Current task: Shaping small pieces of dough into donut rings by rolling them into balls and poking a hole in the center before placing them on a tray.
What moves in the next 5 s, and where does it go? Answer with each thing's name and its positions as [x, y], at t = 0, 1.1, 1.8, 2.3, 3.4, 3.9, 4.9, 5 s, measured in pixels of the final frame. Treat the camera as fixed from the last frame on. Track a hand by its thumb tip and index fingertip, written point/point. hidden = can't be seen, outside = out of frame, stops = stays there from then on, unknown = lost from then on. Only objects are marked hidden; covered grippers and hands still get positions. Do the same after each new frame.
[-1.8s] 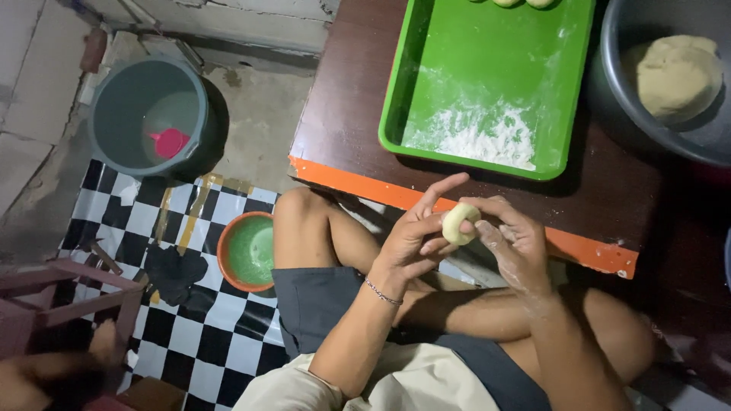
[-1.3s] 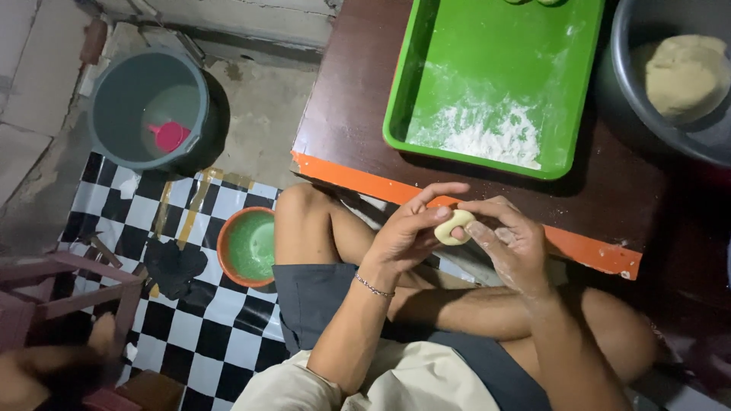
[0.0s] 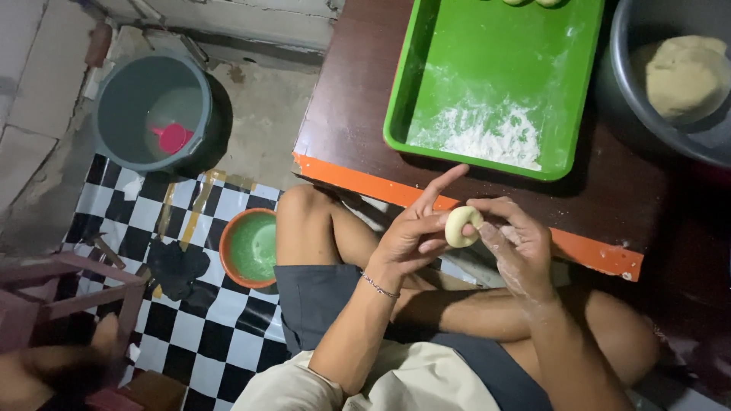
left hand: [446, 219]/[455, 171] [438, 221]/[456, 174] [441, 213]/[452, 170] [436, 212]/[453, 175] [436, 206]/[449, 171] [436, 205]/[454, 178] [443, 217]/[456, 172] [444, 224]/[460, 177]
right hand: [480, 224]/[471, 201] [477, 231]/[472, 204] [471, 230]/[471, 202] [458, 241]/[468, 205] [466, 232]/[476, 201] [464, 230]/[471, 201] [472, 225]/[465, 202] [471, 227]/[466, 204]

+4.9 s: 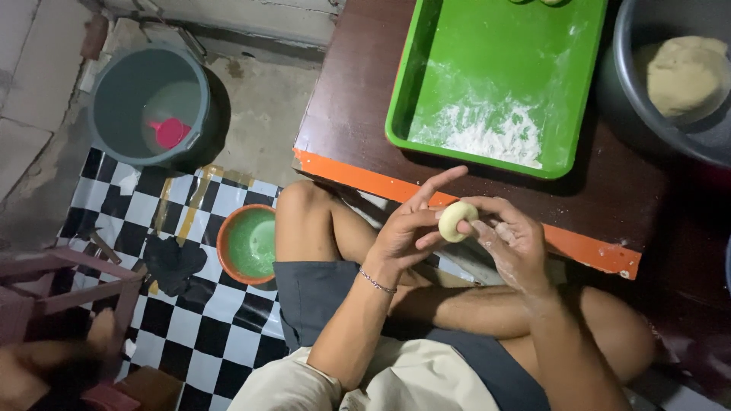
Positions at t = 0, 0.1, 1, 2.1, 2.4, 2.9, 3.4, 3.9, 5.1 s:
small dough ring: [458, 221] [460, 226] [466, 211] [464, 213] [483, 156] [465, 46] [471, 44] [477, 27] [471, 45]
left hand: [442, 215]/[456, 170] [443, 222]/[460, 175] [452, 211]/[449, 179] [459, 215]/[441, 173] [362, 100]/[346, 86] [360, 76]/[352, 63] [356, 73]/[356, 67] [379, 82]/[367, 76] [384, 91]/[376, 91]
right hand: [472, 223]/[464, 200] [471, 225]/[466, 202] [473, 217]/[481, 194] [470, 221]/[475, 192] [491, 161]/[500, 130] [480, 43]/[486, 12] [467, 60]/[474, 41] [471, 42]/[479, 28] [461, 61]/[473, 44]

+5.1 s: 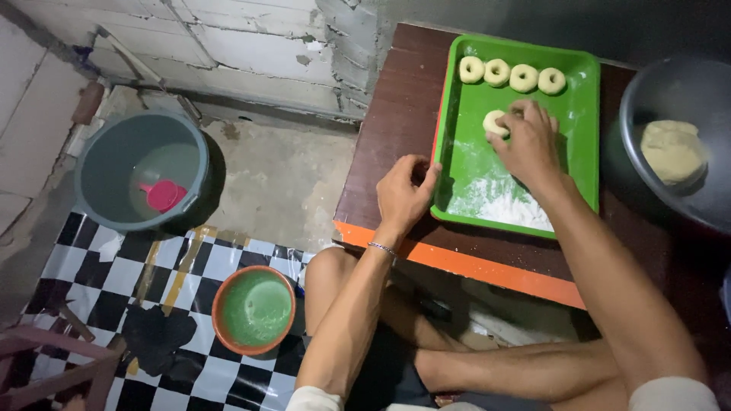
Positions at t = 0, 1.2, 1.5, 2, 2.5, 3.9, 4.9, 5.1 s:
right hand: [489, 137]/[498, 123] [492, 133]/[503, 120] [491, 130]/[504, 122] [491, 139]/[499, 122] [487, 135]/[492, 123] [493, 138]/[493, 125] [480, 135]/[496, 105] [474, 135]/[479, 110]

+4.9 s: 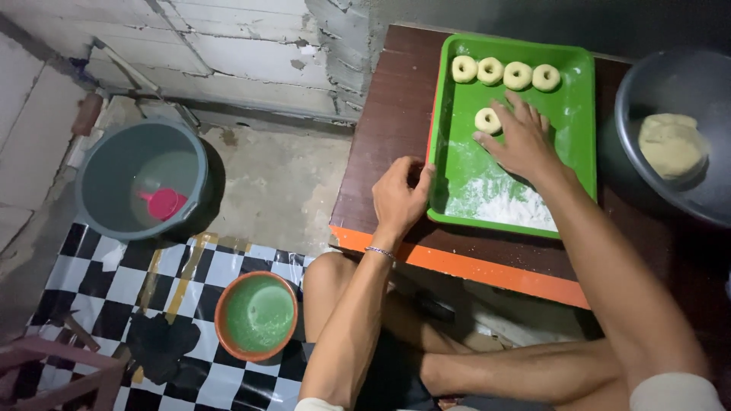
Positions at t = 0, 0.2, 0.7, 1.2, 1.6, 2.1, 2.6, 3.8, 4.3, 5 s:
small dough ring: [488, 120] [487, 121] [489, 121] [491, 121] [488, 121] [490, 120] [491, 123] [481, 112] [465, 93] [465, 92]
right hand: [477, 134]/[492, 103] [471, 133]/[475, 108] [484, 154]/[478, 132] [493, 160]/[504, 119] [478, 126]/[493, 105] [471, 145]/[472, 119] [497, 159]/[489, 139] [473, 120]/[486, 111] [456, 100]/[469, 94] [460, 103]/[468, 90]

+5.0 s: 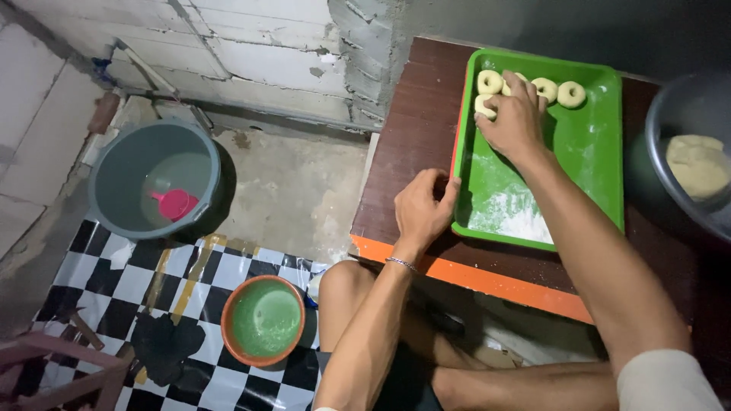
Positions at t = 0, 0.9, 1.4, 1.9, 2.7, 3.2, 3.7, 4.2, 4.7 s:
large lump of dough: [698, 166] [698, 166] [698, 166] [703, 173] outside outside outside outside outside
left hand: [454, 182]/[444, 180] [451, 183]/[442, 182] [428, 181]/[421, 179] outside/[721, 145] [647, 158]/[635, 154] [651, 155]/[644, 154] [676, 161]/[659, 149] [675, 155]/[667, 137] [666, 155]/[668, 146]
right hand: [480, 117]/[488, 104] [617, 83]/[618, 77] [636, 188]/[639, 131] [605, 198]/[616, 143] [699, 176]/[684, 131] [680, 179]/[661, 137] [660, 178]/[657, 130] [661, 168]/[662, 124] [654, 184]/[651, 128]

